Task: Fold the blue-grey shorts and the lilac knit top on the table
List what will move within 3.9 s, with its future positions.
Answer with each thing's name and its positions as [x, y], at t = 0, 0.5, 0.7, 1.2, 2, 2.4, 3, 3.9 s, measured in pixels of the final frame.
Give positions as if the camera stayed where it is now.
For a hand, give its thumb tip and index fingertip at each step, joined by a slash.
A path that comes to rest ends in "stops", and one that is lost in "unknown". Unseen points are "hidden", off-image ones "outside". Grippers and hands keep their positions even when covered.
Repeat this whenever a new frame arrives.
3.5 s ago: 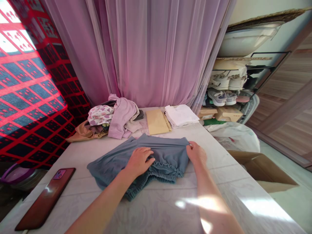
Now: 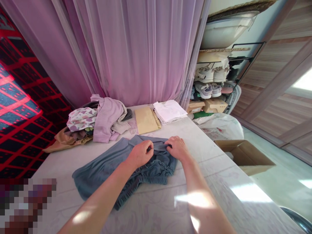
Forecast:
blue-grey shorts: [135, 169] [128, 170] [129, 170] [132, 170] [130, 173] stops
left hand: [151, 151]/[153, 151] [131, 151]/[128, 150] [139, 148]/[136, 146] [142, 140]/[143, 142] [131, 143]/[132, 146] [134, 152]/[132, 152] [135, 151]/[133, 150] [131, 145]/[129, 145]
right hand: [169, 147]/[163, 145] [149, 152]/[148, 153] [153, 152]/[147, 152] [150, 147]/[145, 144] [149, 150]/[148, 152] [149, 155]/[145, 157] [149, 156]/[144, 157] [147, 157]/[142, 158]

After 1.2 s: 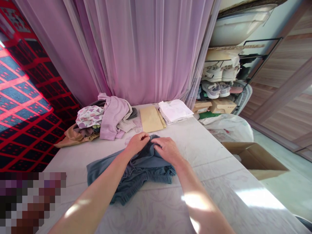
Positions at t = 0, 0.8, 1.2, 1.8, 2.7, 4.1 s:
left hand: [148, 139]/[149, 141] [136, 141]/[137, 144] [139, 150]/[137, 149] [140, 149]/[138, 148] [137, 143]/[134, 143] [138, 151]/[134, 154]
right hand: [156, 145]/[150, 143] [154, 149]/[153, 150] [154, 154]/[151, 155] [154, 155]/[149, 155] stops

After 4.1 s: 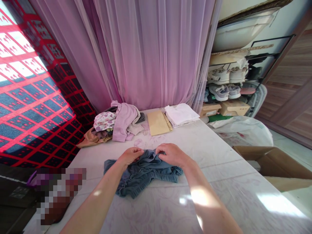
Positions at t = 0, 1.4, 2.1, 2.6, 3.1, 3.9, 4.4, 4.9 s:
blue-grey shorts: [142, 169] [144, 170] [144, 171] [141, 168] [150, 169] [150, 172] [150, 170] [150, 167]
left hand: [146, 151]/[143, 154] [141, 155]/[146, 139] [139, 164]/[145, 150] [117, 156]/[117, 156] [121, 155]/[123, 156] [128, 156]/[130, 156] [149, 143]/[147, 146] [149, 145]/[148, 149]
right hand: [161, 155]/[155, 156] [155, 153]/[148, 151] [157, 153]/[155, 154] [164, 150]/[165, 149] [164, 165]/[162, 165] [157, 170]/[155, 172] [150, 155]/[146, 155] [151, 148]/[147, 141]

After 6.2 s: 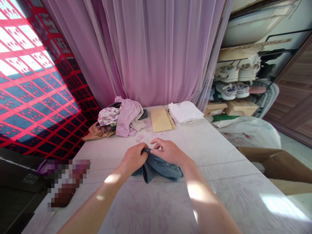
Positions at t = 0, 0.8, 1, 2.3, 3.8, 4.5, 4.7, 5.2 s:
blue-grey shorts: [155, 166] [152, 166] [151, 166] [147, 135] [159, 154] stops
left hand: [143, 154]/[147, 153] [136, 171]/[137, 170] [136, 173]/[137, 171] [127, 141]/[128, 139] [141, 174]/[140, 174] [144, 176]/[146, 177] [145, 178]/[148, 178] [145, 181]/[147, 181]
right hand: [153, 150]/[151, 146] [164, 159]/[160, 159] [166, 154]/[161, 156] [163, 103]/[162, 105] [187, 144]/[186, 143] stops

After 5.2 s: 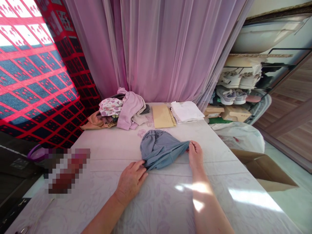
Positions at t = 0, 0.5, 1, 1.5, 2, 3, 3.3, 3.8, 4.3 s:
blue-grey shorts: [161, 150] [161, 149] [158, 144] [160, 147] [160, 149] [158, 150] stops
left hand: [146, 173]/[147, 173] [138, 163]/[139, 164] [125, 149]/[129, 149] [146, 162]/[146, 165] [142, 159]/[141, 159] [133, 156]/[133, 158] [133, 152]/[130, 155] [130, 155]/[130, 154] [131, 167]/[139, 165]
right hand: [189, 143]/[187, 143] [192, 142]/[189, 141] [193, 129]/[190, 128] [188, 147]/[186, 146] stops

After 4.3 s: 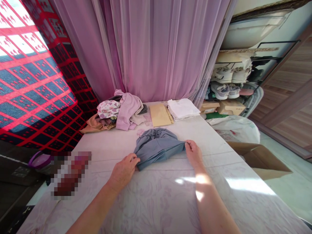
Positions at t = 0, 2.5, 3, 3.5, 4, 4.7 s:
blue-grey shorts: [157, 148] [145, 110] [152, 150] [152, 156] [151, 157] [149, 157]
left hand: [133, 166]/[140, 163] [113, 94]/[113, 94] [125, 167]/[126, 172] [133, 138]/[132, 141] [132, 137]/[131, 137] [132, 137]/[134, 134]
right hand: [186, 143]/[184, 143] [177, 92]/[176, 92] [181, 153]/[183, 159] [173, 134]/[174, 138] [164, 130]/[165, 132] [156, 141]/[155, 134]

